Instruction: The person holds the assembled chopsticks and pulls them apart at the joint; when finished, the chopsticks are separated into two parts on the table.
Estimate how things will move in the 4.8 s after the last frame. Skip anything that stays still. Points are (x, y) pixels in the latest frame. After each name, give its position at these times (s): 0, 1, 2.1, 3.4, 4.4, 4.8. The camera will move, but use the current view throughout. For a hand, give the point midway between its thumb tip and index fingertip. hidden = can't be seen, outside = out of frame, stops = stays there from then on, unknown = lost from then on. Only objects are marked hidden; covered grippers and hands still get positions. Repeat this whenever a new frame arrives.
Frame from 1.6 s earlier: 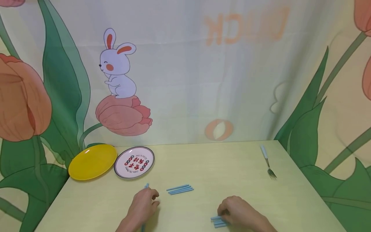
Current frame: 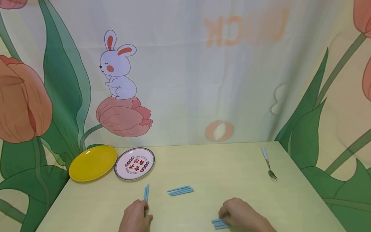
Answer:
light blue chopstick, lower half: (145, 217) (144, 218) (141, 217) (145, 210) (159, 195) (164, 192)
light blue chopstick, upper half: (147, 195) (148, 194) (147, 195) (159, 189) (179, 183) (186, 184)
left hand: (154, 206) (149, 207) (145, 207) (152, 197) (165, 187) (171, 184)
right hand: (218, 212) (218, 212) (218, 211) (215, 199) (210, 188) (207, 184)

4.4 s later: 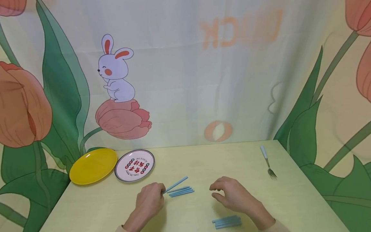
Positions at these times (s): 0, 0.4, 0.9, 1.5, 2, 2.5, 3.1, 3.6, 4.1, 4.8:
light blue chopstick, lower half: (159, 196) (164, 192) (171, 189) (177, 188) (179, 190) (153, 184) (167, 185) (171, 184) (173, 184) (175, 183)
light blue chopstick, upper half: (178, 183) (186, 184) (193, 184) (197, 186) (200, 188) (233, 173) (222, 184) (222, 186) (222, 189) (222, 195)
left hand: (165, 188) (170, 184) (177, 183) (181, 183) (184, 184) (156, 180) (172, 179) (176, 179) stops
right hand: (209, 187) (206, 184) (203, 183) (197, 183) (196, 183) (227, 170) (217, 179) (217, 181) (217, 184) (216, 190)

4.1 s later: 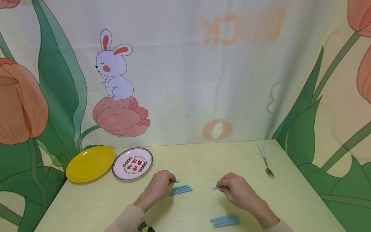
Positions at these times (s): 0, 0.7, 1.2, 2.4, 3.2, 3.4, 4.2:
light blue chopstick, upper half: (221, 188) (221, 194) (221, 199) (221, 206) (220, 209) stops
left hand: (176, 176) (177, 176) (177, 177) (179, 179) (176, 178) (174, 179) (161, 189)
right hand: (215, 183) (215, 189) (216, 194) (215, 200) (215, 202) stops

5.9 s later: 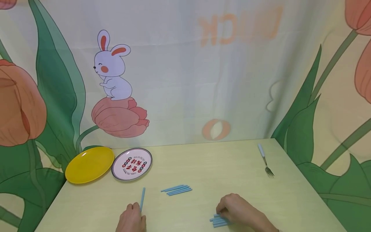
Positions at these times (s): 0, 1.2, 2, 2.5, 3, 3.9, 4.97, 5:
light blue chopstick, lower half: (139, 220) (139, 220) (141, 211) (148, 200) (156, 193) (168, 187) (179, 189) (179, 189)
light blue chopstick, upper half: (143, 198) (144, 198) (148, 189) (161, 182) (172, 178) (190, 181) (201, 187) (201, 187)
left hand: (146, 207) (145, 208) (147, 199) (155, 190) (163, 184) (176, 181) (186, 184) (186, 183)
right hand: (215, 207) (215, 208) (210, 199) (205, 192) (203, 188) (199, 185) (199, 182) (199, 182)

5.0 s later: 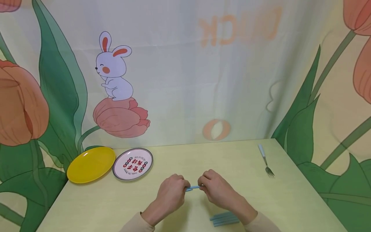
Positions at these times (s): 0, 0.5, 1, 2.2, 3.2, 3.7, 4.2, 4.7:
light blue chopstick, lower half: (180, 189) (180, 186) (162, 178) (170, 182) (172, 185) stops
light blue chopstick, upper half: (201, 187) (202, 185) (223, 178) (222, 198) (220, 209) (220, 210) stops
left hand: (187, 183) (184, 180) (166, 172) (176, 176) (178, 179) stops
right hand: (199, 181) (200, 179) (223, 174) (220, 193) (217, 202) (217, 203) stops

